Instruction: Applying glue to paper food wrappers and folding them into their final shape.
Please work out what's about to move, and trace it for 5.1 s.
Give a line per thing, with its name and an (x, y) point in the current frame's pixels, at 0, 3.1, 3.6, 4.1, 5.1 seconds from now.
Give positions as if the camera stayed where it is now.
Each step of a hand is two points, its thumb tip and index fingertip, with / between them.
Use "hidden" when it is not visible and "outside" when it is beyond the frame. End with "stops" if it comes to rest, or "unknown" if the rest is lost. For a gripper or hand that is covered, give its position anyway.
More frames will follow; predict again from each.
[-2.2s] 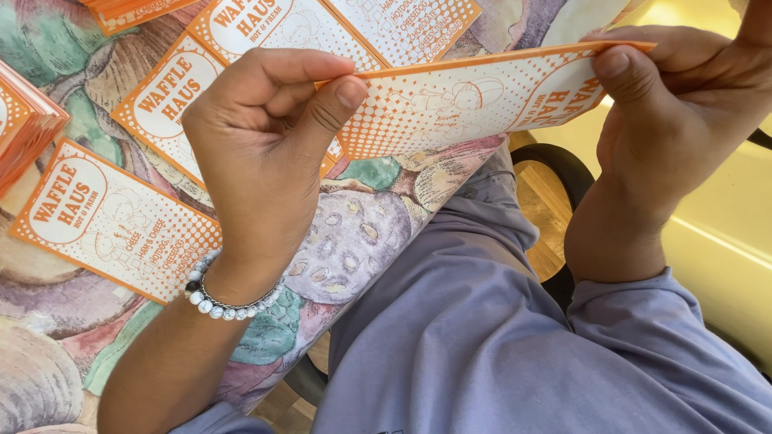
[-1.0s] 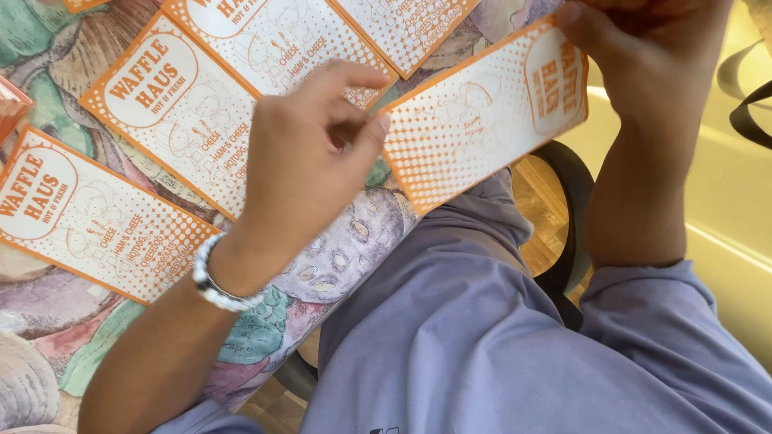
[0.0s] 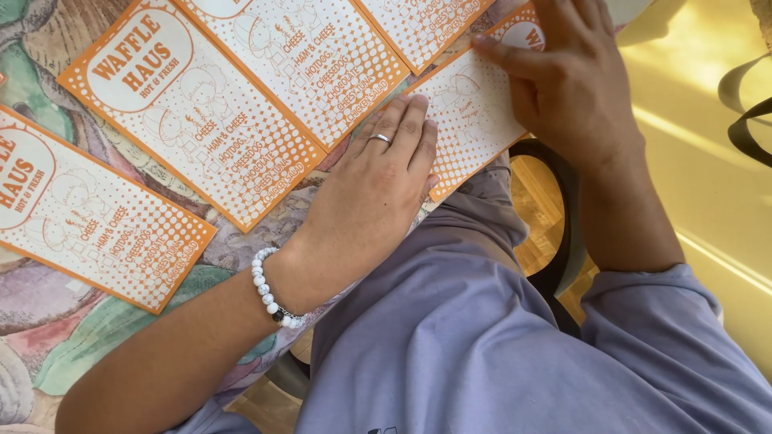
orange and white paper wrapper: (473, 111) outside stops
orange and white paper wrapper: (422, 24) (422, 24) outside outside outside
left hand: (436, 168)/(433, 121) outside (503, 18)/outside outside (366, 127)/(360, 77)

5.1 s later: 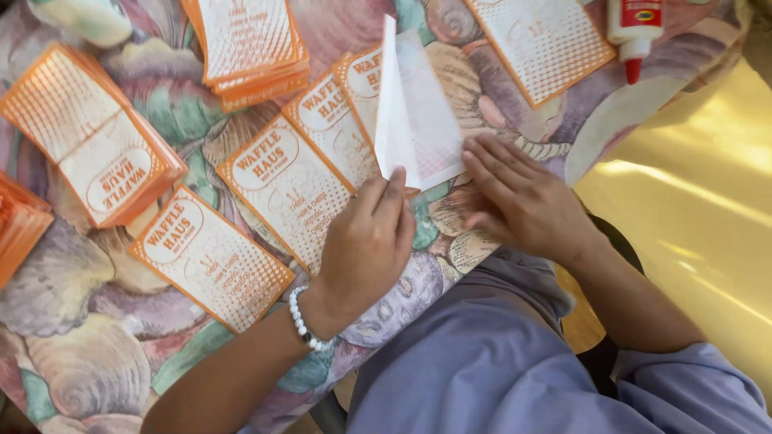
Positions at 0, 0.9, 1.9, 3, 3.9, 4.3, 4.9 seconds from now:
orange and white paper wrapper: (410, 115) (435, 129) (460, 174) (457, 179) (460, 179) (464, 183) (465, 185)
white glue bottle with red tip: (637, 24) (637, 24) (667, 150) (518, 257) (552, 235) (539, 250) (576, 225)
left hand: (407, 202)/(404, 167) (413, 270)/(427, 226) (418, 263)/(433, 239) (422, 275)/(437, 256) stops
right hand: (460, 226)/(462, 155) (519, 178)/(510, 146) (723, 120)/(726, 109) (494, 254)/(527, 229) (543, 217)/(598, 214) (524, 233)/(559, 231) (573, 203)/(633, 219)

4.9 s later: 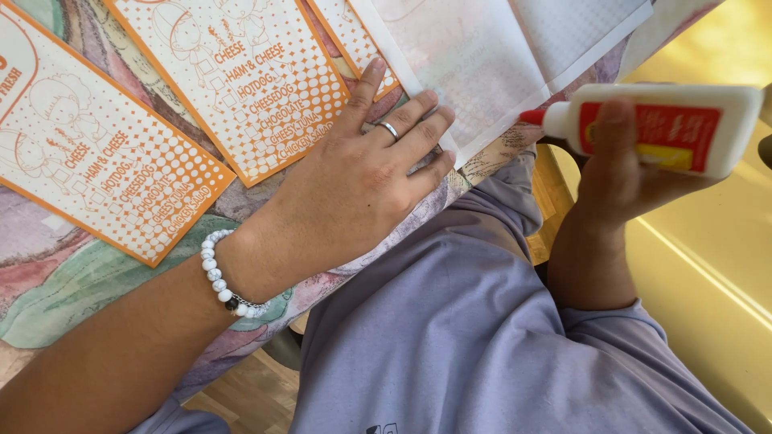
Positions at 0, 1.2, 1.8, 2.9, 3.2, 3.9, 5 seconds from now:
orange and white paper wrapper: (501, 54) (498, 57) (503, 59) (434, 50) (439, 59) (441, 76) (445, 78)
white glue bottle with red tip: (649, 127) (670, 120) (724, 108) (543, 157) (579, 156) (516, 189) (628, 105)
left hand: (423, 182)/(440, 159) (419, 178)/(447, 156) (409, 135)/(460, 114) (413, 145)/(439, 103) (414, 158)/(436, 106) (410, 165)/(435, 105) (408, 166)/(436, 106)
right hand: (623, 100)/(696, 127) (650, 98)/(750, 115) (746, 85)/(764, 89) (493, 154)/(534, 135) (539, 135)/(583, 124) (471, 180)/(509, 161) (625, 70)/(662, 97)

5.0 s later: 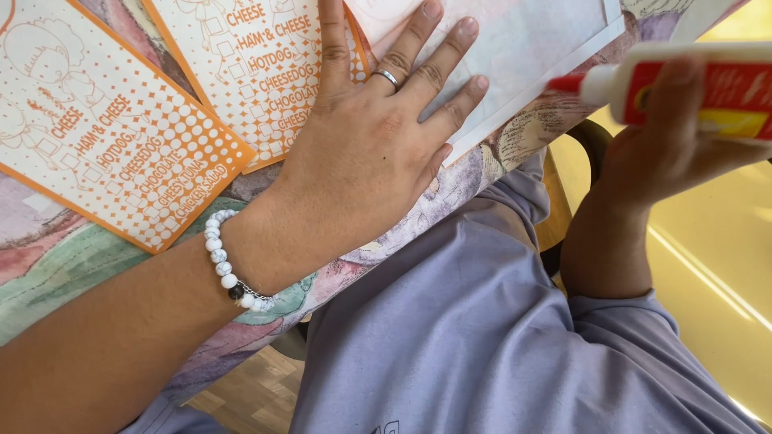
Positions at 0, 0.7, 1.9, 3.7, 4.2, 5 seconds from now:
orange and white paper wrapper: (501, 51) (503, 49) (509, 47) (515, 50) (522, 40) (548, 117)
white glue bottle with red tip: (688, 90) (697, 63) (748, 42) hidden outside outside
left hand: (450, 149)/(486, 83) (452, 154)/(487, 86) (453, 151)/(490, 84) (452, 120)/(440, 122) (452, 137)/(454, 120) (526, 127)/(548, 90)
right hand: (688, 52)/(721, 83) (716, 35)/(765, 43) (757, 15)/outside unknown

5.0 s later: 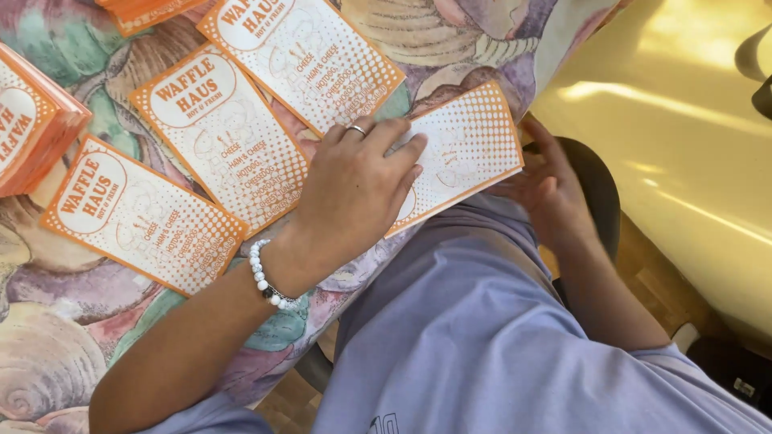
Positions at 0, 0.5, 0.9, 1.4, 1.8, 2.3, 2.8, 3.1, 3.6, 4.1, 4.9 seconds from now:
orange and white paper wrapper: (446, 157) (469, 207) (438, 155) (431, 151) (415, 145) (407, 107) (427, 148) (438, 114) (436, 94) (414, 70) (437, 133)
left hand: (416, 169)/(421, 142) (433, 172)/(426, 101) (395, 166)/(378, 140) (369, 149)/(359, 138) (368, 149)/(355, 133) (274, 100)/(262, 80) (358, 115)/(346, 99) (332, 89)/(315, 81) (325, 86)/(315, 73) (301, 70)/(295, 69) (344, 170)/(348, 149)
right hand: (543, 182)/(529, 118) (511, 209)/(504, 40) (486, 136)/outside (515, 102)/outside (480, 124)/(534, 19) (487, 155)/outside (487, 140)/(484, 9) (517, 62)/outside (526, 23)/outside (505, 3)/outside (438, 48)/(447, 37)

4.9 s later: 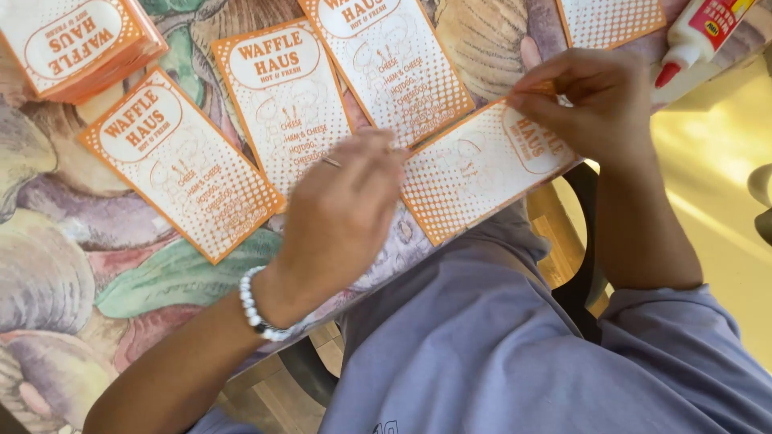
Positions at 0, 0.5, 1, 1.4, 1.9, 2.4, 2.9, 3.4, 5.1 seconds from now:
orange and white paper wrapper: (485, 166) (472, 177) (475, 165) (476, 162) (585, 75) (610, 11) (615, 17) stops
orange and white paper wrapper: (388, 60) (388, 60) (388, 60) (388, 60) (388, 60) (388, 60) (386, 34) (464, 23) (463, 72)
white glue bottle with red tip: (706, 27) (706, 27) (706, 27) (706, 27) (706, 27) (706, 27) (706, 27) (706, 27) (706, 60)
left hand: (404, 178)/(412, 159) (437, 236)/(447, 179) (412, 248)/(417, 195) (420, 254)/(425, 198) (469, 270)/(477, 219) (417, 162)/(412, 108) (414, 127)/(427, 101) (456, 106)/(466, 81) (420, 144)/(460, 99)
right hand: (510, 91)/(522, 84) (447, 166)/(437, 140) (522, 111)/(512, 84) (584, 106)/(565, 83) (610, 86)/(678, 17) outside (479, 110)/(492, 80) (512, 78)/(499, 104) (711, 83)/(726, 49)

